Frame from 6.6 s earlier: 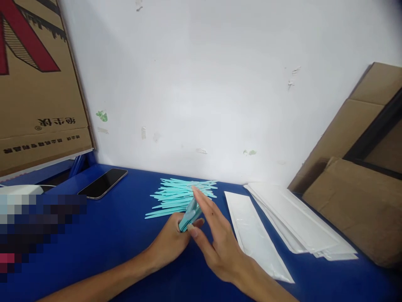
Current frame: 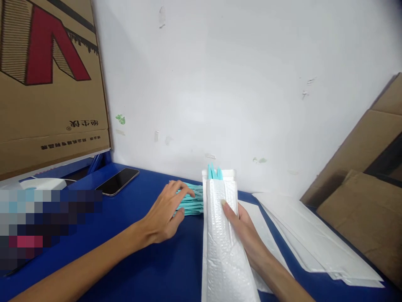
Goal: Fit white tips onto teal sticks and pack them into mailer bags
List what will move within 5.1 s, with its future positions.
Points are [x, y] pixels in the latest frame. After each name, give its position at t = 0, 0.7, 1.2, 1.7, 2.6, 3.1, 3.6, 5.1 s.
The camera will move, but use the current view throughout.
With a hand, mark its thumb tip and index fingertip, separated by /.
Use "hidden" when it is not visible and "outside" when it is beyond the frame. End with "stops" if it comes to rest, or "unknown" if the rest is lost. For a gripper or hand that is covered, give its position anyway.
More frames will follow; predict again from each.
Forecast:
white bubble mailer: [224, 243] [222, 233] [212, 242] [211, 243] [202, 254] [201, 254] [201, 257] [200, 260]
left hand: [183, 210]/[195, 201] [220, 252]/[230, 237] [217, 237]/[219, 234] [215, 239]/[215, 241] [200, 203]/[200, 199] [195, 197]/[194, 195] [187, 205]/[193, 203] [199, 207]/[199, 210]
right hand: [223, 201]/[216, 198] [229, 208]/[221, 199] [227, 201]/[221, 191] [227, 200]/[220, 191] [219, 202]/[216, 211] [223, 202]/[217, 197] [223, 205]/[218, 208] [217, 211]/[213, 204]

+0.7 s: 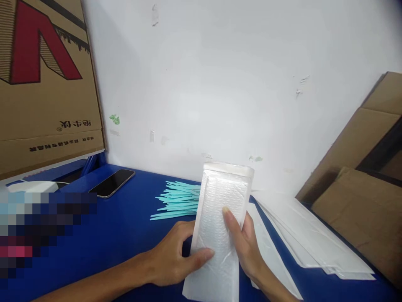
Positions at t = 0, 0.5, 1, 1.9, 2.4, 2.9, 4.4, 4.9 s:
white bubble mailer: [218, 233] [208, 242] [208, 243] [199, 254] [198, 254] [197, 258] [197, 261] [195, 261]
left hand: [216, 252]/[226, 237] [214, 237]/[216, 234] [212, 239]/[212, 241] [197, 203]/[196, 199] [191, 198]/[191, 195] [184, 205]/[189, 203] [195, 207]/[196, 211] [193, 208]/[196, 211]
right hand: [225, 207]/[218, 198] [223, 200]/[218, 190] [223, 200]/[216, 190] [216, 202]/[212, 210] [219, 201]/[214, 196] [220, 205]/[214, 207] [214, 211]/[209, 204] [225, 211]/[210, 206]

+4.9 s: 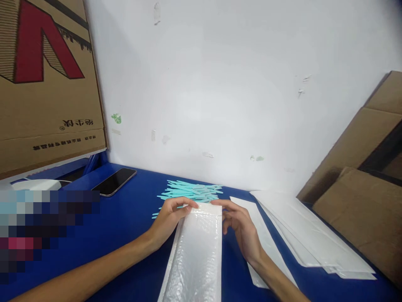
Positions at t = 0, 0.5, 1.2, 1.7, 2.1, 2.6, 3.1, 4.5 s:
white bubble mailer: [197, 258] [205, 263] [313, 247] [269, 253] [267, 249] [264, 250] [258, 235] [260, 230]
left hand: [195, 207]/[197, 210] [205, 217]/[206, 222] [199, 214]/[204, 216] [200, 213]/[204, 218] [202, 216]/[205, 222] [203, 219]/[206, 224] [195, 214]/[200, 220] [176, 215]/[184, 207]
right hand: [226, 210]/[212, 205] [218, 225]/[217, 227] [263, 171]/[269, 189] [234, 198]/[236, 192] [235, 197]/[237, 194] [230, 207]/[240, 199] [238, 192]/[245, 184] [264, 189]/[266, 185]

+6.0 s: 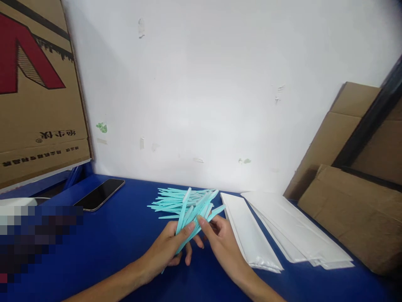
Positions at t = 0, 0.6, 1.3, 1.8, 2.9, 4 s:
bundle of teal sticks: [192, 220] [191, 222] [194, 224] [194, 224] [175, 202] [184, 208]
left hand: [199, 220]/[202, 245] [199, 220]/[206, 229] [200, 226]/[207, 240] [202, 225]/[207, 242] [183, 203]/[184, 212] [188, 212]/[186, 222]
right hand: [198, 217]/[193, 226] [202, 214]/[195, 218] [203, 217]/[195, 218] [204, 215]/[196, 216] [204, 229]/[198, 224] [216, 209]/[208, 203]

